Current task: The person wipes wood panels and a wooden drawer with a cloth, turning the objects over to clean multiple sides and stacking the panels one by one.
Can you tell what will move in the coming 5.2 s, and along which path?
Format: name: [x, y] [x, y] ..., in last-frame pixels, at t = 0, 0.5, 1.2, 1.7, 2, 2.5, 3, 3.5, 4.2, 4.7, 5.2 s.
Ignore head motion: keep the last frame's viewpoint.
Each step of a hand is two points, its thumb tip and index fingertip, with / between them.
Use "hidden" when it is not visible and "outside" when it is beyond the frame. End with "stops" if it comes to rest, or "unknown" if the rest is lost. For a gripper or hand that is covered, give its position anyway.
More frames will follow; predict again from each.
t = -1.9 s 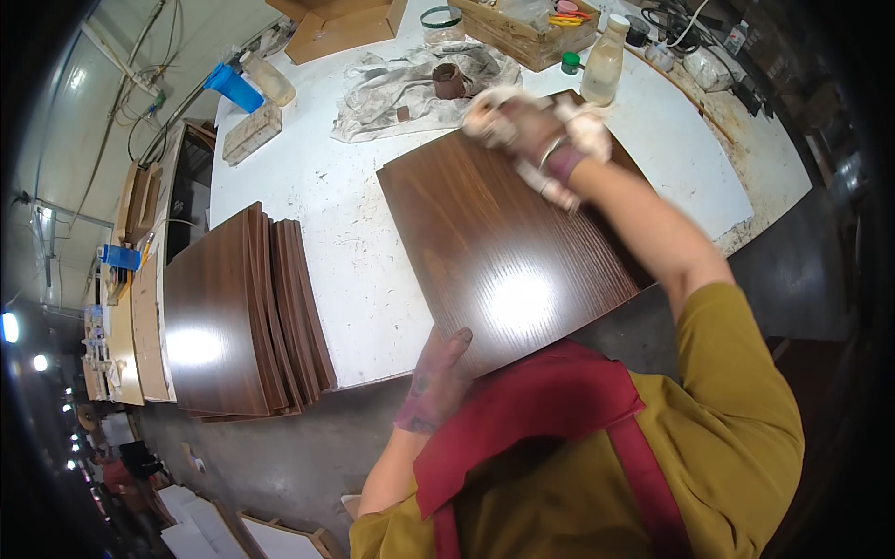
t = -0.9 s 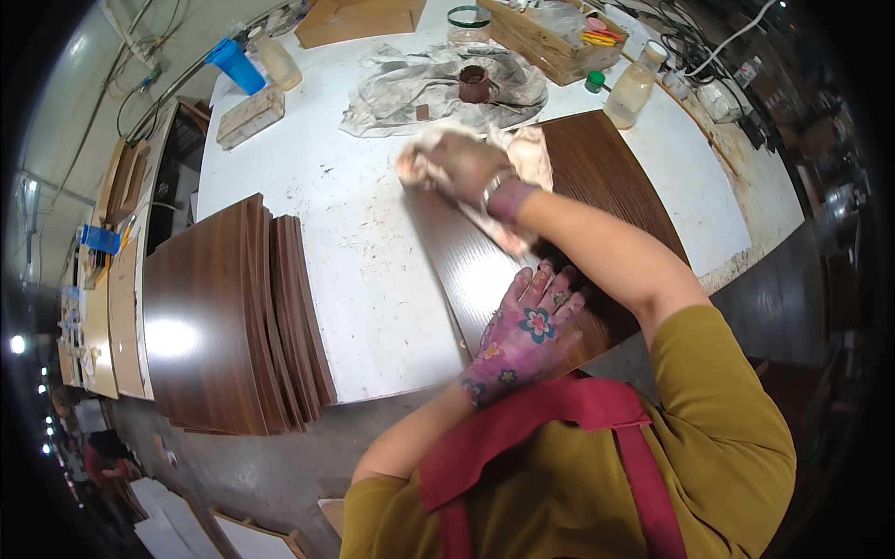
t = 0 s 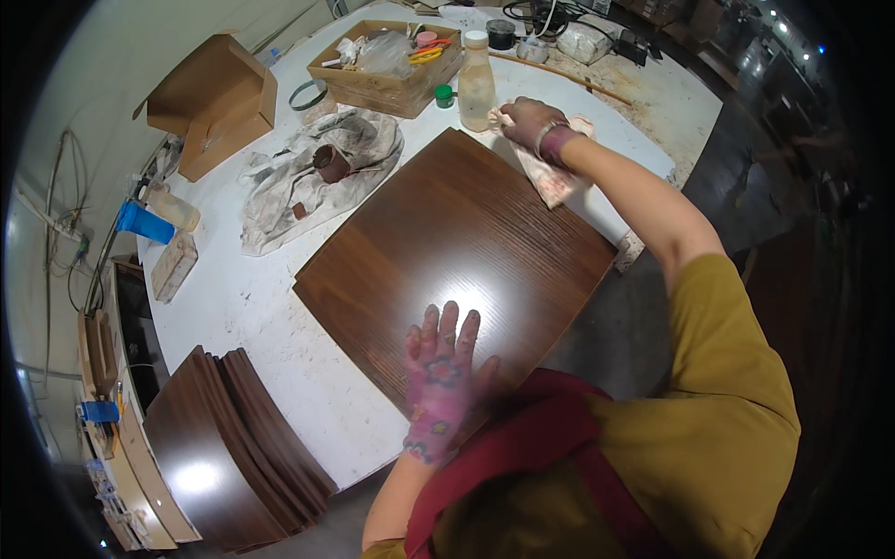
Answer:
stained pinkish-white cloth: [545, 161] [580, 203] [574, 248] outside [745, 66] [622, 184] [385, 276] [421, 225] [389, 226] [410, 162] [601, 209]
dark brown wood panel: [450, 266] [450, 285] [422, 301] [526, 137] [575, 128] [457, 259] [444, 268] [439, 271] [438, 267] [436, 274] [449, 273]
left hand: [491, 361]/[472, 315] [375, 356]/[333, 333] [367, 375]/[373, 372] [505, 81]/[422, 59] [514, 227]/[475, 173] [326, 306]/[310, 303] [331, 308]/[322, 296] [334, 311]/[301, 303] [451, 330]/[432, 293] [450, 350]/[461, 325] [359, 338]/[329, 323]
right hand: [500, 121]/[503, 120] [520, 160]/[523, 157] [552, 220]/[548, 191] [568, 18]/[526, 2] [660, 17]/[615, 7] [563, 156]/[554, 154] [387, 317]/[376, 308] [377, 268]/[367, 253] [368, 224]/[360, 211] [379, 188]/[378, 182] [557, 182]/[560, 174]

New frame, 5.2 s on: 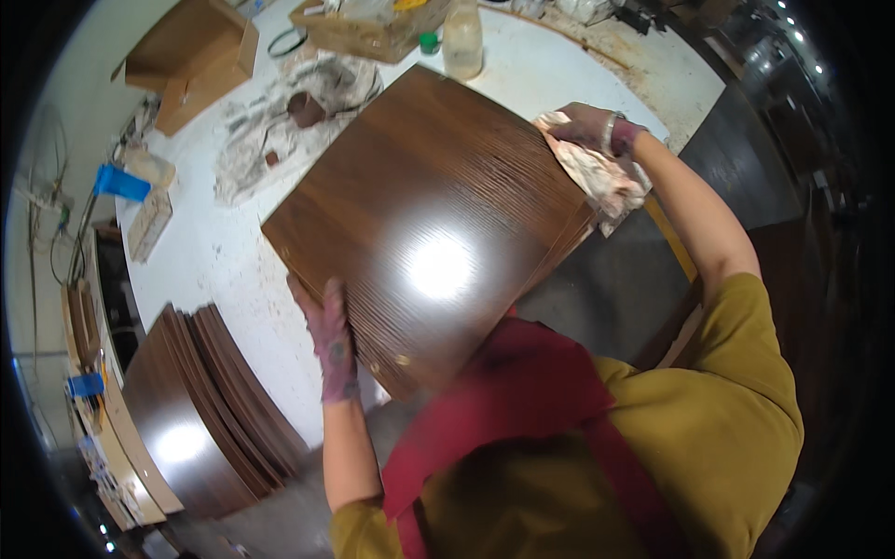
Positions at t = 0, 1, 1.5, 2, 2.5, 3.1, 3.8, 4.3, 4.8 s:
stained pinkish-white cloth: [594, 170] [515, 186] [332, 258] [303, 419] [299, 409] [588, 171] [311, 273] [385, 156] [460, 142]
dark brown wood panel: [427, 221] [396, 286] [396, 286] [396, 286] [396, 286] hidden hidden hidden hidden
dark brown wood panel: [179, 426] [179, 426] [201, 442] [196, 437] [212, 415] [334, 274] [406, 242] [398, 250] [398, 243]
left hand: [326, 286]/[297, 270] [219, 384]/[192, 359] [264, 479]/[226, 473] [276, 486]/[262, 478] [211, 514]/[212, 515] [267, 410]/[274, 389] [337, 355]/[316, 332] [329, 360]/[318, 338] [304, 316]/[292, 293]
right hand: [550, 137]/[554, 129] [481, 160]/[456, 150] [274, 228]/[276, 218] [243, 390]/[260, 398] [256, 416]/[256, 412] [523, 157]/[519, 149] [300, 339]/[282, 331] [363, 191]/[359, 183] [425, 181]/[412, 169]

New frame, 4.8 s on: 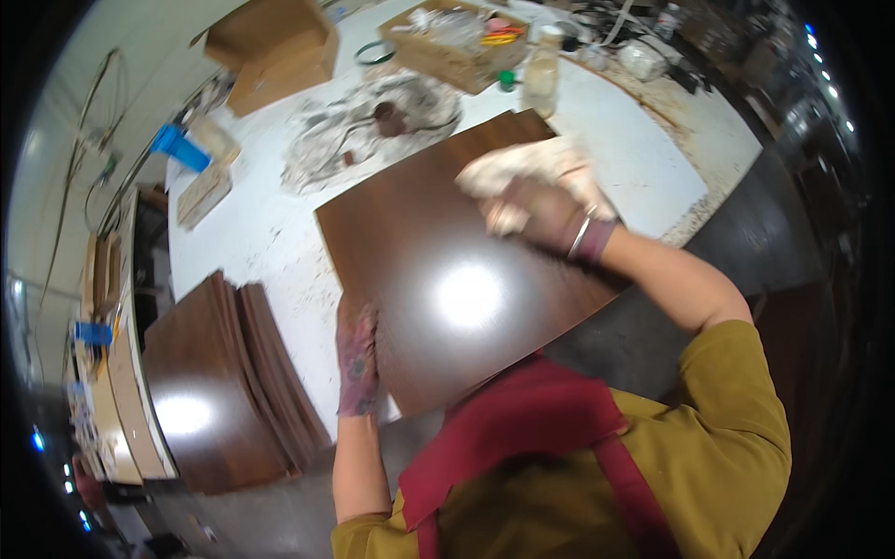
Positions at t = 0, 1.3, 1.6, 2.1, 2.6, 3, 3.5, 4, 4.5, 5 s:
stained pinkish-white cloth: [538, 175] [635, 203] [508, 215] [606, 178] [744, 192] [683, 217] [471, 194] [446, 171] [612, 135] [518, 232]
dark brown wood panel: [461, 259] [480, 252] [476, 247] [492, 245] [660, 146] [542, 212] [495, 227] [492, 229] [510, 232] [502, 252]
left hand: [371, 306]/[357, 284] [367, 295]/[372, 275] [373, 300]/[361, 285] [329, 293]/[329, 280] [674, 168]/[659, 85] [577, 315]/[589, 269] [535, 334]/[546, 295] [541, 339]/[548, 297] [520, 325]/[531, 285] [410, 212]/[377, 187]
right hand: [503, 204]/[493, 192] [603, 154]/[598, 152] [481, 254]/[469, 247] [580, 146]/[576, 137] outside/[620, 6] [642, 174]/[643, 165] [464, 231]/[448, 198] [404, 209]/[404, 200] [550, 138]/[548, 136] [501, 281]/[483, 269]

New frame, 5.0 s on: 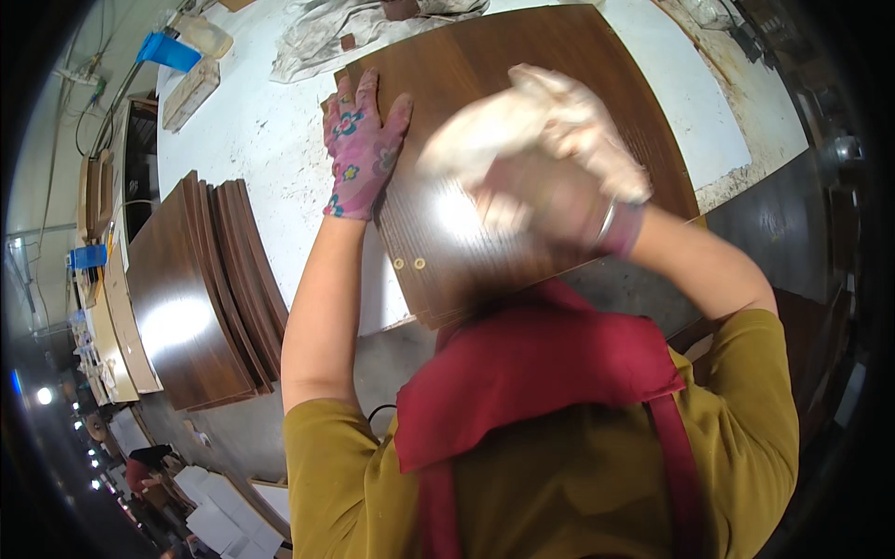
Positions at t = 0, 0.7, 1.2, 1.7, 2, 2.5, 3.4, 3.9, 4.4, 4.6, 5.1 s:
stained pinkish-white cloth: [531, 140] [669, 79] [669, 79] [669, 79] [669, 79] [669, 79] [669, 79] [669, 79] hidden hidden hidden
dark brown wood panel: [510, 161] [513, 147] [497, 151] [473, 198] [464, 199] hidden hidden hidden hidden hidden hidden
stack of brown wood panels: [503, 175] [518, 167] [501, 169] [476, 211] [464, 206] [604, 65] [507, 40] [512, 63] [449, 68] [429, 72] [432, 47]
left hand: [403, 104]/[366, 76] [345, 124]/[348, 120] [329, 123]/[346, 120] [321, 154]/[317, 145] [338, 169]/[320, 154] [456, 165]/[424, 122] [325, 46]/[222, 9] outside [225, 119]/[229, 81] [248, 160]/[212, 137] [200, 238]/[208, 153]
right hand: [504, 195]/[484, 177] [614, 129]/[594, 111] [599, 148]/[583, 124] [617, 261]/[585, 245] [586, 260]/[579, 231] unknown

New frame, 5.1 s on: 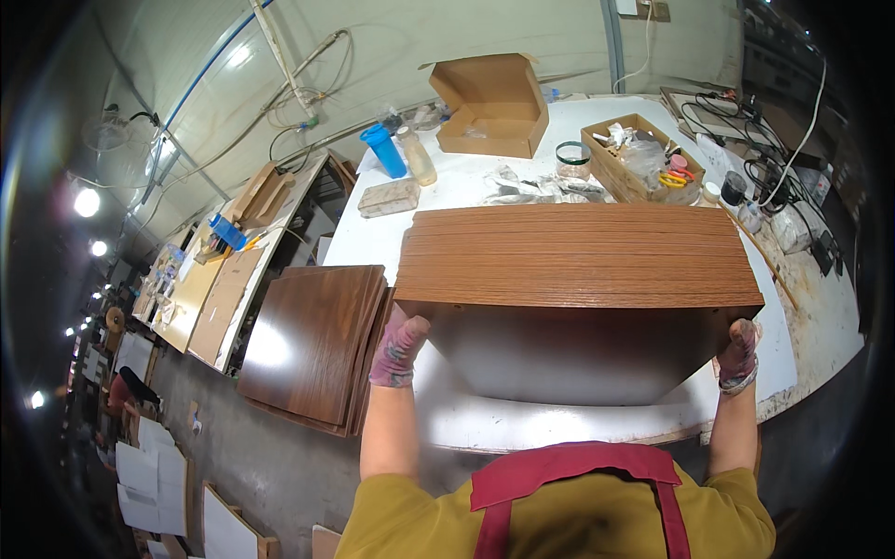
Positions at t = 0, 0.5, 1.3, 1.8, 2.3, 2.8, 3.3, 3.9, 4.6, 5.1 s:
stained pinkish-white cloth: hidden hidden [727, 316] [742, 302] [707, 327] stops
stack of brown wood panels: [576, 286] [578, 306] [522, 305] [503, 307] [492, 306] [564, 302] [575, 297] [498, 301] [510, 298] [512, 304]
clear bottle with white cap: [708, 196] [708, 196] [708, 196] [708, 196] [708, 196] [707, 199] [728, 209] [759, 318] [755, 301] [744, 312]
left hand: [413, 320]/[425, 271] [422, 344]/[427, 324] [335, 325]/[354, 288] [332, 326]/[335, 299] [332, 323]/[327, 299] [401, 343]/[404, 304] [406, 334]/[423, 292] [327, 313]/[323, 297] [320, 320]/[337, 295] [328, 322]/[330, 291]
right hand: [736, 321]/[729, 327] [716, 328]/[727, 300] [724, 332]/[737, 317] [759, 271]/[750, 261] [684, 337]/[692, 301] [696, 210]/[704, 187] [698, 211]/[701, 188] [727, 337]/[726, 330] [716, 318]/[718, 311] [703, 331]/[699, 320]

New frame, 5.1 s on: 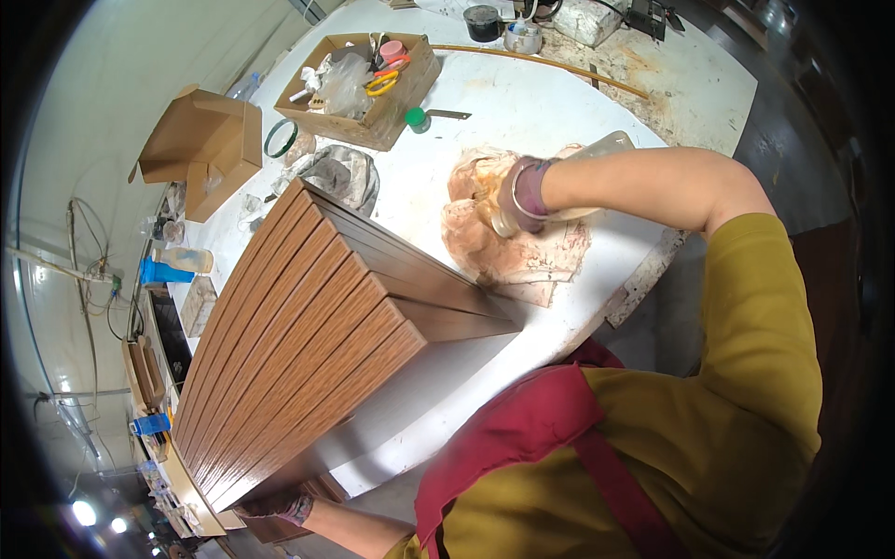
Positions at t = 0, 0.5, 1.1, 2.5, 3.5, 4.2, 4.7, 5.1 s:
stained pinkish-white cloth: [512, 231] [512, 231] [512, 231] [510, 224] [207, 512] [173, 523] outside outside
stack of brown wood panels: [324, 342] [322, 345] [326, 349] [333, 366] [344, 399] [273, 469] [285, 446] [288, 425]
clear bottle with white cap: [559, 184] [540, 162] [604, 162] [479, 76] hidden hidden hidden hidden
left hand: [224, 503]/[211, 468] [226, 502]/[212, 464] [235, 502]/[215, 474] [240, 484]/[219, 479] [274, 451]/[252, 421] [276, 493]/[201, 427] [265, 505]/[208, 424] [274, 506]/[223, 425]
right hand: [527, 222]/[516, 210] [511, 192]/[503, 182] [574, 189]/[570, 171] [542, 216]/[534, 166] [267, 511]/[208, 482] [214, 435]/[178, 359] [237, 346]/[244, 244] [287, 361]/[297, 243]

